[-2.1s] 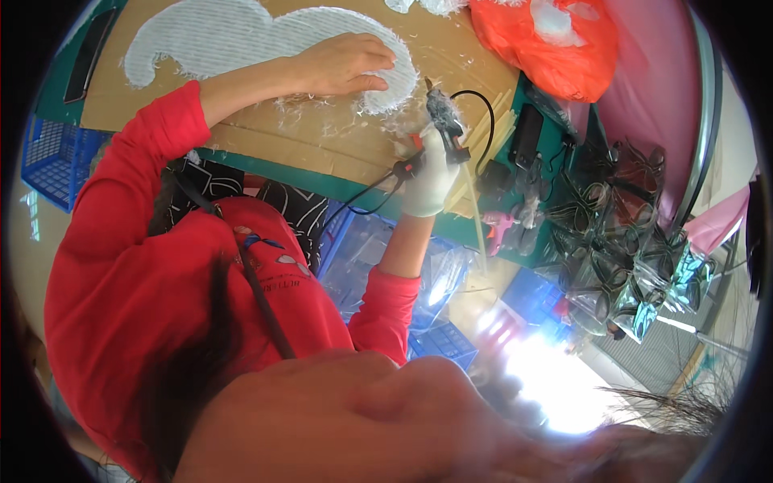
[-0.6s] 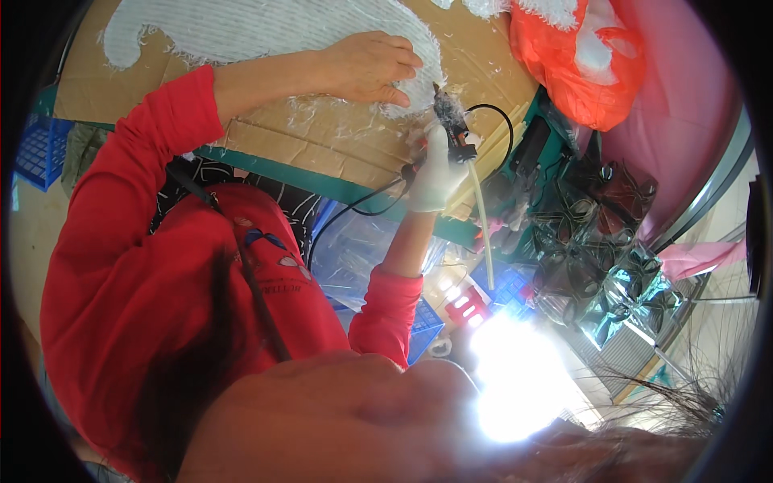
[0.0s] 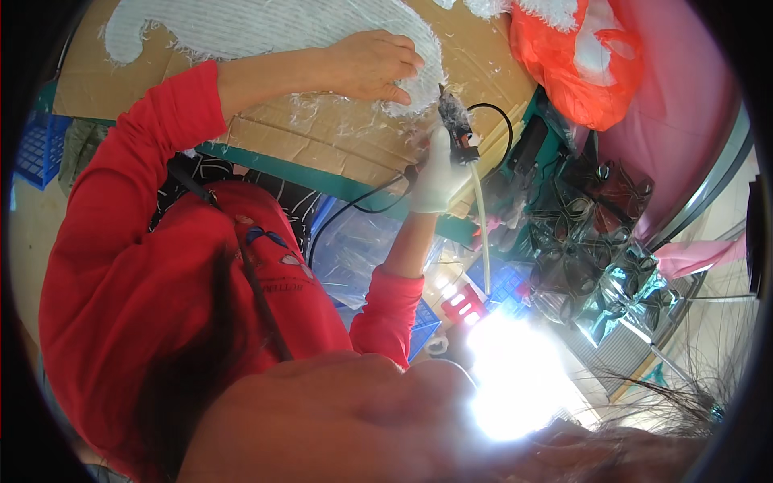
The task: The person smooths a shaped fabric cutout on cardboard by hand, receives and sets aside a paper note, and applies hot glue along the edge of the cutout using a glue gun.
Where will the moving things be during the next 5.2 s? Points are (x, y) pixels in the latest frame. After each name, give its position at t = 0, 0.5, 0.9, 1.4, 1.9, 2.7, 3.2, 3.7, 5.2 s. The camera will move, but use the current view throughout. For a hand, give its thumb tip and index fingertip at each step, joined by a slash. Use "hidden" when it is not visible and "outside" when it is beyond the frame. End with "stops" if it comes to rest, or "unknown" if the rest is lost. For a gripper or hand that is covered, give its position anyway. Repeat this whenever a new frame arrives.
black hot glue gun: (457, 128) (457, 127) (456, 129) (452, 127) (449, 131) (458, 123) (457, 111) (458, 115) (457, 106)
right hand: (443, 130)/(447, 130) (443, 127)/(449, 128) (442, 128)/(447, 128) (437, 126)/(446, 124) (432, 129)/(443, 127) (442, 121)/(448, 120) (435, 111)/(455, 120) (436, 116)/(454, 124) (438, 105)/(448, 110)

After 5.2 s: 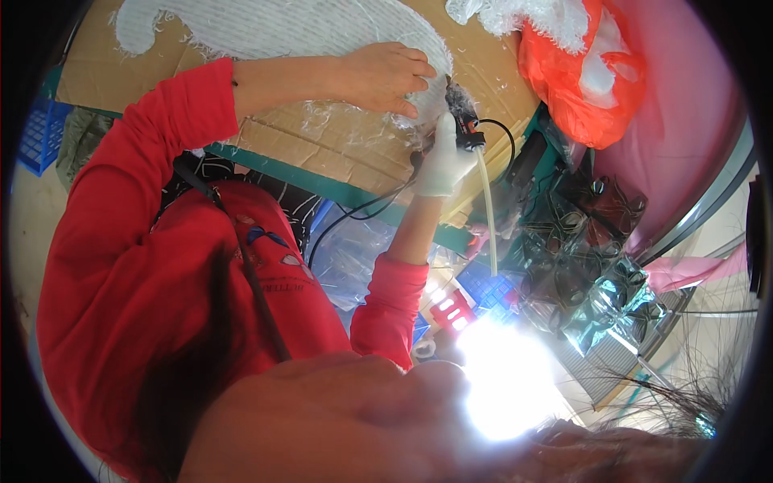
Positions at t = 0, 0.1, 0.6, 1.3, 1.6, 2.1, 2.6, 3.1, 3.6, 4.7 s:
black hot glue gun: (463, 118) (462, 118) (463, 118) (463, 119) (463, 116) (464, 114) (462, 109) (460, 103) stops
right hand: (444, 117)/(453, 122) (443, 117)/(451, 120) (440, 117)/(459, 126) (440, 119)/(458, 122) (438, 114)/(454, 120) (443, 111)/(453, 113) (443, 105)/(450, 107) (439, 100)/(447, 101) stops

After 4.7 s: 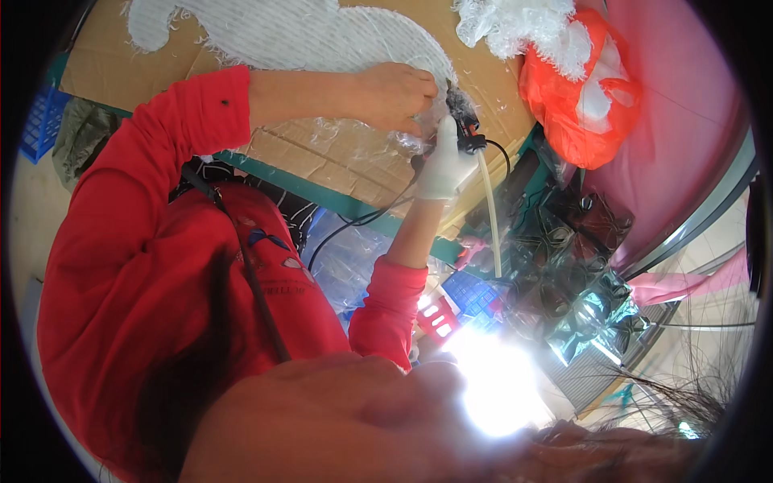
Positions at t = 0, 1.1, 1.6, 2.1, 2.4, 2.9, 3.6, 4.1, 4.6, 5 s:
black hot glue gun: (463, 120) (460, 110) (460, 107) (461, 108) (459, 102) (461, 106) (470, 124) (493, 146) (484, 147) (481, 147)
right hand: (445, 116)/(451, 116) (442, 109)/(450, 107) (442, 105)/(450, 105) (442, 106)/(450, 106) (442, 98)/(448, 99) (442, 102)/(447, 103) (455, 122)/(459, 122) (495, 145)/(487, 137) (476, 165)/(482, 169) (463, 94)/(475, 77)

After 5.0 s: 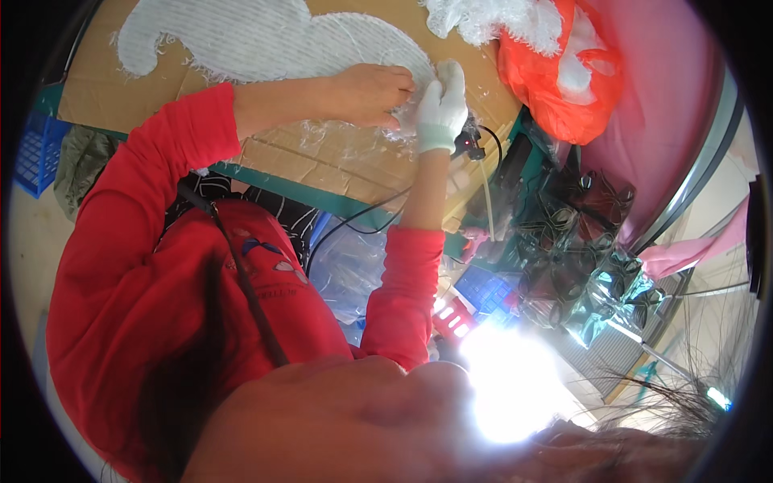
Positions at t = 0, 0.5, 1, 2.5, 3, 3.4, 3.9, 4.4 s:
right hand: (438, 82)/(448, 64) (429, 73)/(434, 52) (422, 70)/(423, 47) (421, 116)/(436, 100) (421, 111)/(437, 90) (419, 107)/(431, 88) (418, 126)/(422, 105) (408, 137)/(422, 118)

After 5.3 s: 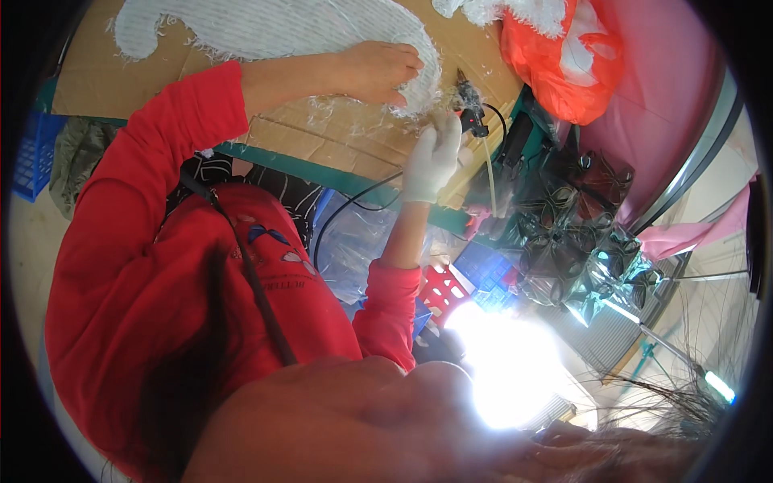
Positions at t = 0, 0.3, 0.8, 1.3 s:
black hot glue gun: (471, 107) (471, 107) (467, 108) (471, 136)
right hand: (434, 129)/(453, 114) (448, 149)/(466, 146) (454, 120)/(458, 124) (447, 152)/(453, 146)

